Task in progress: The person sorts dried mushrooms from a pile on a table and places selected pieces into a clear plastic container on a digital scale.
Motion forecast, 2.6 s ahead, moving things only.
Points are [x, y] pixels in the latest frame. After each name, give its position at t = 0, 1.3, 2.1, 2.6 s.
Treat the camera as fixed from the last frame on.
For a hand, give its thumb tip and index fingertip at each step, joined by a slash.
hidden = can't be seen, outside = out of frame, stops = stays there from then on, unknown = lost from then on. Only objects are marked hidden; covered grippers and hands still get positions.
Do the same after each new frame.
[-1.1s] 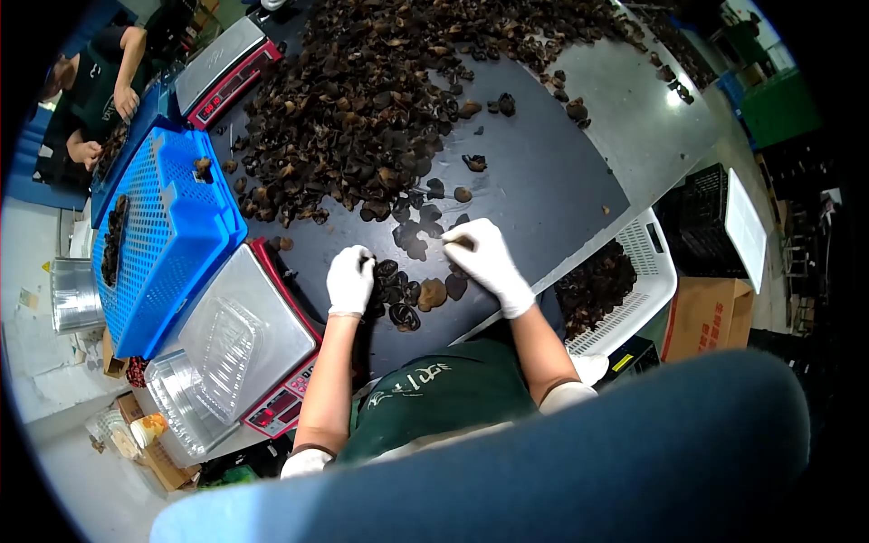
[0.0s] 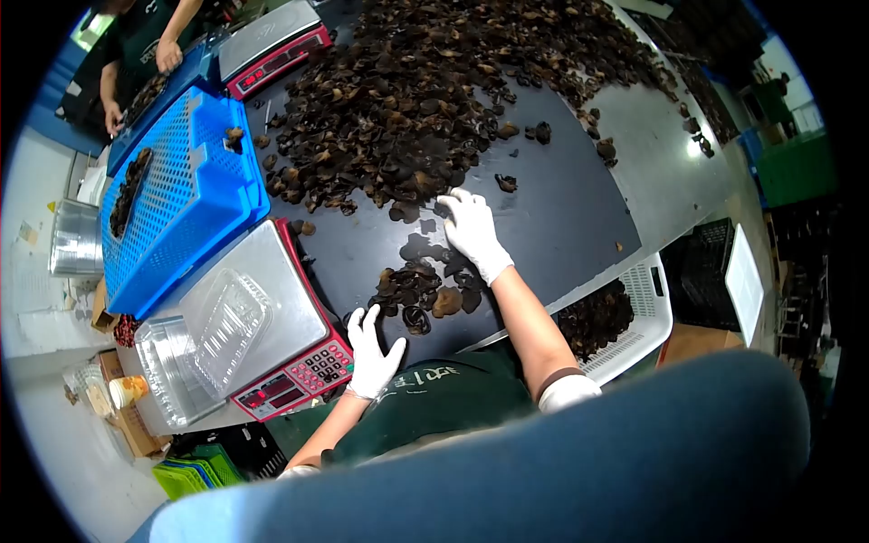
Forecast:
handful of dark dried mushrooms: [425, 288] [422, 295] [216, 333] [219, 331]
left hand: [400, 342]/[375, 308] [419, 326]/[402, 252] [223, 345]/[201, 314] [205, 376]/[174, 339]
right hand: [453, 215]/[445, 197] [429, 320]/[420, 255] [226, 343]/[198, 318] [302, 281]/[287, 262]

